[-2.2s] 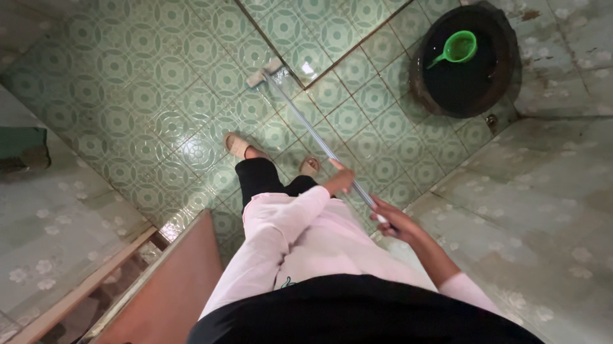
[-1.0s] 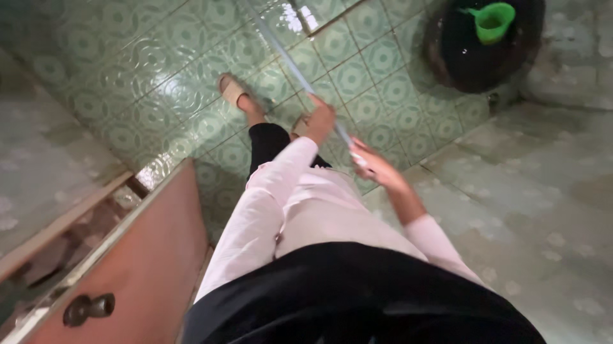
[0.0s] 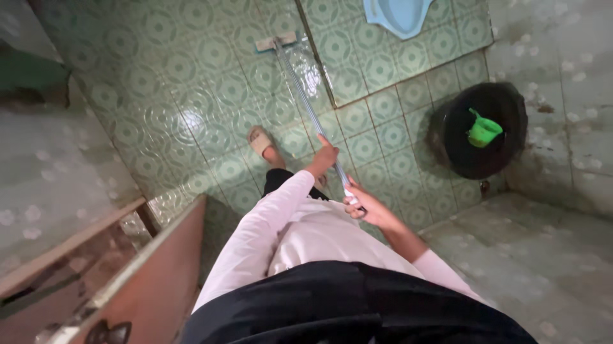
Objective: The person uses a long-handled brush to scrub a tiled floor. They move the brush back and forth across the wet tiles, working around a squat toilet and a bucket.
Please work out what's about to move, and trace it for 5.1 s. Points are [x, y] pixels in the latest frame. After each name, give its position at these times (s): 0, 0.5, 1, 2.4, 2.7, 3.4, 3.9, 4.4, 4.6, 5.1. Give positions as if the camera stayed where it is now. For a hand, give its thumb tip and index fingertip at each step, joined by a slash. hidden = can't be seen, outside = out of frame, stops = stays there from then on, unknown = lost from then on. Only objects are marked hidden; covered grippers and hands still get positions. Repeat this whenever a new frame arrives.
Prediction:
long-handled floor scrub brush: [312, 116] [277, 74] [245, 38] [247, 11] [260, 33] outside [275, 23] [284, 33] [271, 17] [314, 100]
left hand: [338, 144]/[313, 129] [312, 113]/[290, 99] [279, 77]/[256, 62] [276, 51]/[252, 37] [288, 73]/[269, 57] [265, 37]/[242, 24] [300, 67]/[281, 52] [307, 81]/[288, 63] [299, 68]/[281, 48] [340, 140]/[340, 136]
right hand: [348, 185]/[344, 174] [320, 146]/[317, 143] [288, 112]/[290, 109] [283, 81]/[278, 75] [296, 101]/[294, 91] [272, 62]/[270, 60] [311, 102]/[307, 99] [312, 108]/[308, 102] [307, 95]/[302, 91] [347, 170]/[345, 179]

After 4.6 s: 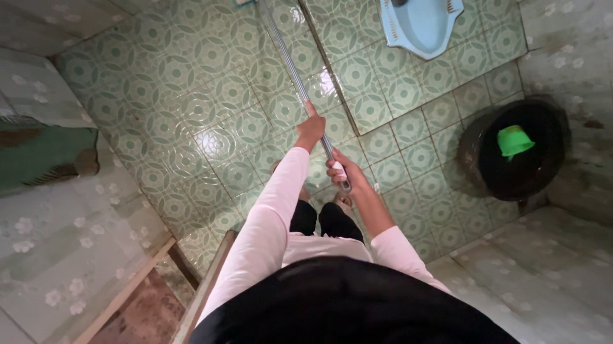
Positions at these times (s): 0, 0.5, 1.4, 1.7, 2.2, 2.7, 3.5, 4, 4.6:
long-handled floor scrub brush: [294, 76] [345, 159] [379, 191] [358, 162] [377, 195] [291, 130] [272, 125] [290, 147] [296, 158]
left hand: [324, 121]/[305, 102] [374, 195]/[373, 192] [404, 227]/[401, 227] [378, 192]/[373, 193] [407, 228]/[398, 226] [325, 168]/[312, 156] [312, 166]/[310, 170] [326, 187]/[303, 166] [330, 201]/[319, 188]
right hand: [338, 158]/[332, 151] [386, 234]/[384, 244] [425, 261]/[421, 263] [393, 225]/[392, 229] [424, 269]/[416, 261] [335, 202]/[336, 213] [323, 199]/[324, 216] [332, 228]/[328, 224] [341, 244]/[338, 241]

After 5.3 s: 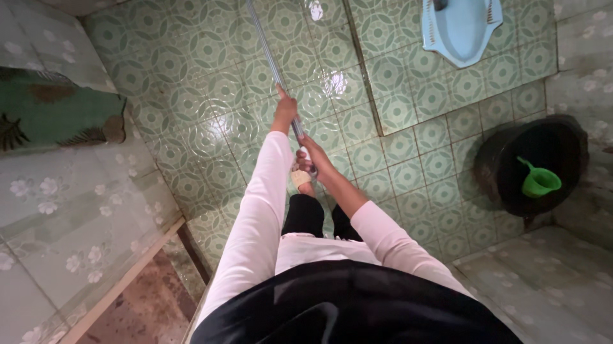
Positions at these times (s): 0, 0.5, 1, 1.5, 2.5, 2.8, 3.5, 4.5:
long-handled floor scrub brush: [271, 64] [311, 129] [300, 106] [298, 115] [253, 86] [249, 92] [256, 97] [234, 96]
left hand: [298, 104]/[274, 83] [339, 178]/[317, 159] [325, 140]/[304, 124] [320, 153]/[301, 134] [279, 124]/[264, 106] [275, 128]/[258, 110] [283, 138]/[265, 120] [262, 133]/[243, 116]
right hand: [304, 141]/[300, 140] [345, 220]/[344, 222] [340, 189]/[336, 173] [329, 200]/[327, 192] [290, 167]/[291, 185] [288, 168]/[287, 182] [295, 182]/[297, 196] [274, 173]/[276, 187]

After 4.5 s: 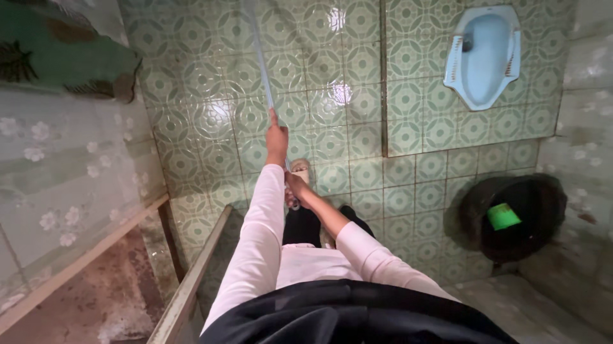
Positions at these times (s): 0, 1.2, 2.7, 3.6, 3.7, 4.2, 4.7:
long-handled floor scrub brush: [266, 84] [263, 86] [232, 84] [195, 66] [204, 77] [202, 80] [264, 124]
left hand: [284, 127]/[270, 106] [286, 116]/[269, 97] [257, 117]/[239, 98] [229, 91]/[204, 78] [234, 99]/[209, 87] [246, 109]/[221, 96] [301, 150]/[275, 137]
right hand: [288, 170]/[287, 184] [299, 160]/[298, 147] [270, 160]/[275, 178] [255, 133]/[253, 138] [261, 143]/[260, 148] [274, 147]/[273, 151] [328, 192]/[322, 205]

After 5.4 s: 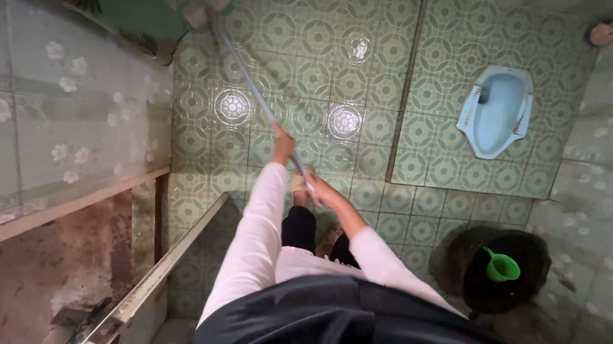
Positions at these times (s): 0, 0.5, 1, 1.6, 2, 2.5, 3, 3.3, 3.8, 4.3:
long-handled floor scrub brush: [261, 100] [281, 124] [282, 104] [291, 90] [326, 160] [312, 186] [299, 111] [310, 72] [319, 52] [324, 50]
left hand: [294, 127]/[266, 106] [310, 156]/[286, 136] [298, 125]/[282, 112] [304, 102]/[297, 103] [333, 187]/[323, 169] [320, 206]/[307, 186] [308, 132]/[296, 110] [294, 106]/[314, 93] [311, 96]/[317, 92] [323, 99]/[327, 95]
right hand: [307, 173]/[307, 182] [320, 200]/[316, 210] [312, 176]/[308, 181] [296, 158]/[290, 161] [331, 235]/[329, 249] [314, 252]/[314, 267] [295, 178]/[296, 194] [308, 129]/[304, 142] [290, 134]/[310, 102] [315, 114]/[319, 119]

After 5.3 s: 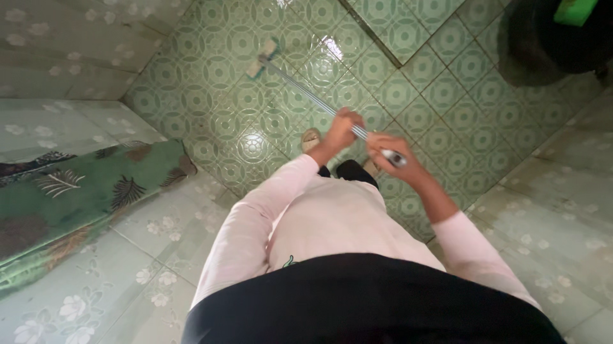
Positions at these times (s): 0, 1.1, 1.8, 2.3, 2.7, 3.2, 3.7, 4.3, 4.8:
long-handled floor scrub brush: [321, 103] [335, 105] [407, 128] [388, 104] [463, 135] [398, 67] [480, 51] [498, 29] [445, 27]
left hand: [357, 131]/[357, 128] [366, 137]/[368, 132] [431, 162]/[433, 156] [405, 137]/[407, 133] [486, 160]/[487, 154] [429, 101]/[428, 97] [513, 72]/[508, 71] [550, 40]/[543, 36] [482, 26]/[478, 25]
right hand: [368, 151]/[369, 151] [383, 158]/[383, 155] [469, 192]/[476, 192] [441, 174]/[447, 169] [540, 199]/[551, 194] [474, 125]/[480, 121] [584, 85]/[597, 75] outside [577, 21]/[581, 13]

